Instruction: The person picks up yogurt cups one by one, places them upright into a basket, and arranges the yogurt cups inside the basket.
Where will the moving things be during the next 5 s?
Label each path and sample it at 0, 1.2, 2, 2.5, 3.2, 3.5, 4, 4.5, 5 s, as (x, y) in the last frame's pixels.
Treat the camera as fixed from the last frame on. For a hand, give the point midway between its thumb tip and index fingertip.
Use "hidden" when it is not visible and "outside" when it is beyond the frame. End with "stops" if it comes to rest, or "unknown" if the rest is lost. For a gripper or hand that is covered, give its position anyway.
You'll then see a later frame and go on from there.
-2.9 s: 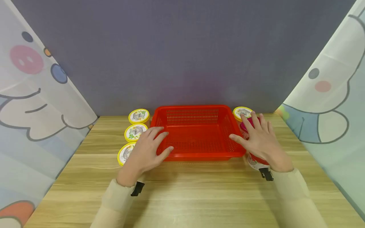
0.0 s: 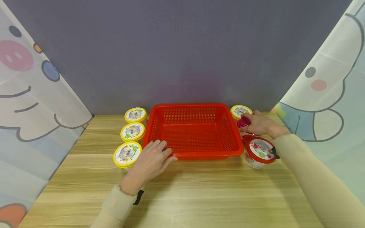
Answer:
pink heart-shaped yogurt cup: (247, 127) (248, 125) (250, 119) (247, 116) (239, 116) (236, 117) (231, 120) (226, 125) (222, 130)
right hand: (243, 124) (245, 120) (247, 112) (244, 107) (235, 107) (232, 110) (226, 113) (221, 118) (217, 124)

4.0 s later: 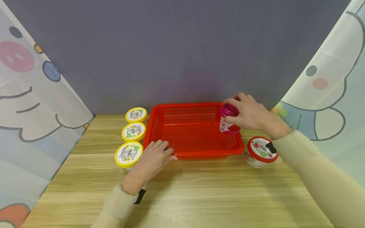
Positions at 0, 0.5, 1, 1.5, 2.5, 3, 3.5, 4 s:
pink heart-shaped yogurt cup: (232, 119) (227, 124) (223, 129) (220, 134) (218, 139) stops
right hand: (227, 112) (221, 117) (217, 124) (215, 129) (211, 138) (210, 140) (209, 141) (207, 138)

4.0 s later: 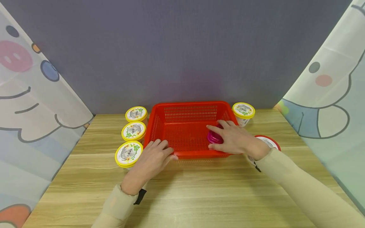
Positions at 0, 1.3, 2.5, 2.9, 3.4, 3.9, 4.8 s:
right hand: (208, 138) (217, 132) (241, 135) (245, 139) (248, 144) (250, 145) (251, 146)

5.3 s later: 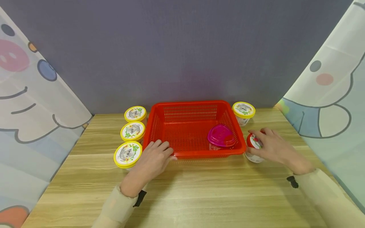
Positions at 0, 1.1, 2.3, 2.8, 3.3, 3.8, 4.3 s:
red-lidded yogurt cup: (258, 147) (256, 135) (254, 122) (251, 118) (246, 112) (238, 107) (230, 104)
right hand: (251, 142) (249, 129) (247, 114) (244, 110) (240, 105) (232, 99) (223, 97)

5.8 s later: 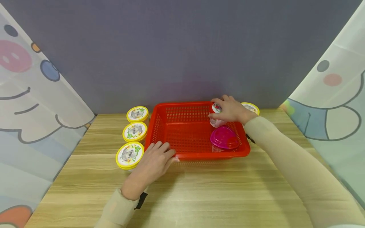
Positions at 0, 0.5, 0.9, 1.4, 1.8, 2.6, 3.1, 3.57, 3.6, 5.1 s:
red-lidded yogurt cup: (218, 114) (217, 116) (216, 119) stops
right hand: (211, 109) (209, 111) (208, 114) (208, 117) (207, 118) (212, 109) (223, 104) (233, 101) (233, 101) (240, 109)

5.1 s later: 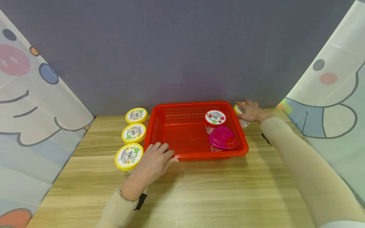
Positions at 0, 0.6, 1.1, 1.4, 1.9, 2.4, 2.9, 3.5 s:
yellow-lidded yogurt cup: (244, 115) (244, 115) (244, 116) (244, 116) (245, 113) (246, 112) (246, 110) (245, 107)
right hand: (238, 108) (237, 109) (236, 109) (237, 109) (239, 105) (239, 105) (239, 103) (238, 99)

